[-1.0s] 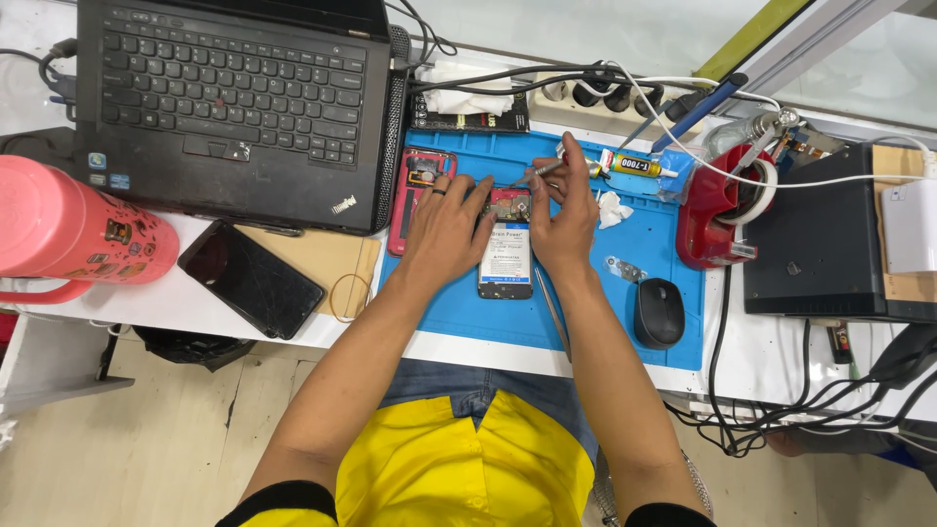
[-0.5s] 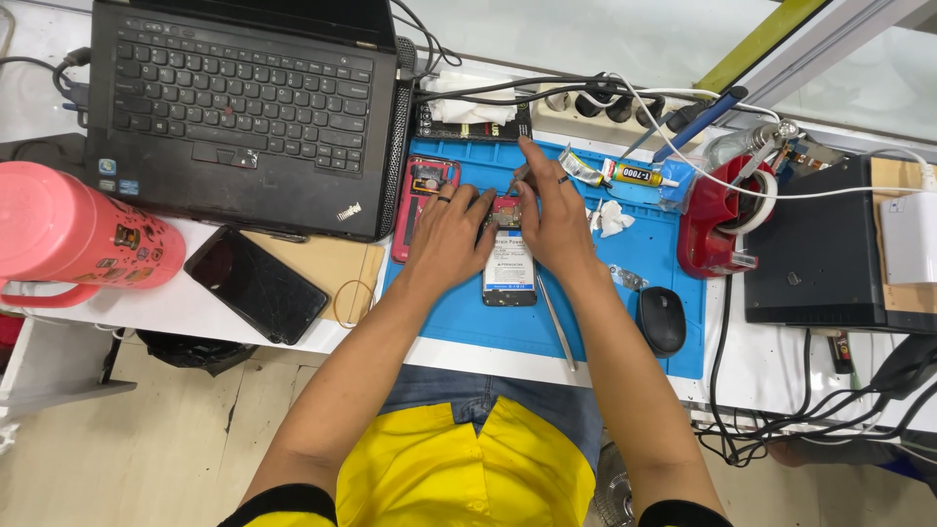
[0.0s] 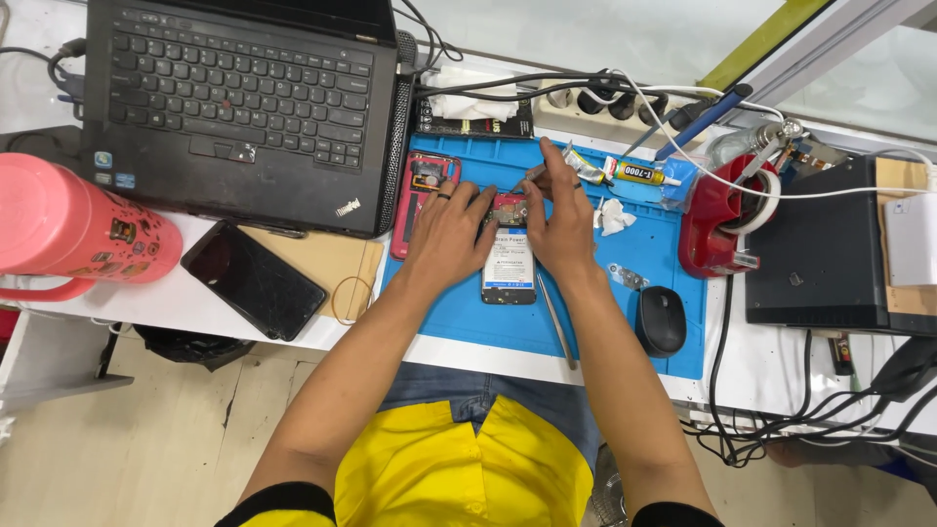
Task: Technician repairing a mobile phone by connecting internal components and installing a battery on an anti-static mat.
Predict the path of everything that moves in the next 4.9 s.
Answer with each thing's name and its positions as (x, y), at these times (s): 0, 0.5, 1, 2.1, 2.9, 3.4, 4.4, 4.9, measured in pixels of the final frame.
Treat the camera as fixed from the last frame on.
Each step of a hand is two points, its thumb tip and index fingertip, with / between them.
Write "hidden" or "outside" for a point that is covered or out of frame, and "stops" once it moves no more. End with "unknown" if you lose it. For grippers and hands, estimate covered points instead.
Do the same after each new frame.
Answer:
small silver precision screwdriver: (530, 177) (542, 176) (556, 178) (548, 181) (557, 178) (553, 184) (543, 179) (543, 182)
left hand: (494, 223)/(494, 191) (494, 222)/(499, 200) (493, 225)/(503, 203) (495, 215)/(501, 196) (500, 221)/(498, 222) (497, 221)/(493, 221) (491, 219)/(493, 210) (495, 222)/(500, 207)
right hand: (533, 185)/(547, 142) (545, 183)/(570, 137) (554, 186)/(585, 141) (549, 191)/(578, 155) (557, 190)/(596, 157) (550, 195)/(585, 161) (544, 192)/(572, 153) (545, 190)/(571, 153)

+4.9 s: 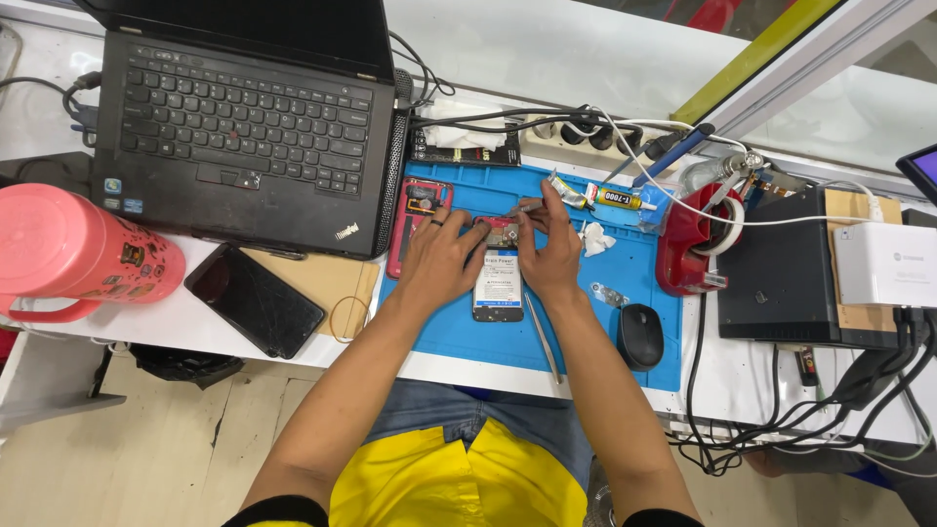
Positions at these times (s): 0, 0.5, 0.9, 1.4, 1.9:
right hand: (528, 216)/(551, 183) (528, 217)/(548, 183) (515, 220)/(523, 184) (526, 211)/(546, 174) (522, 213)/(537, 177)

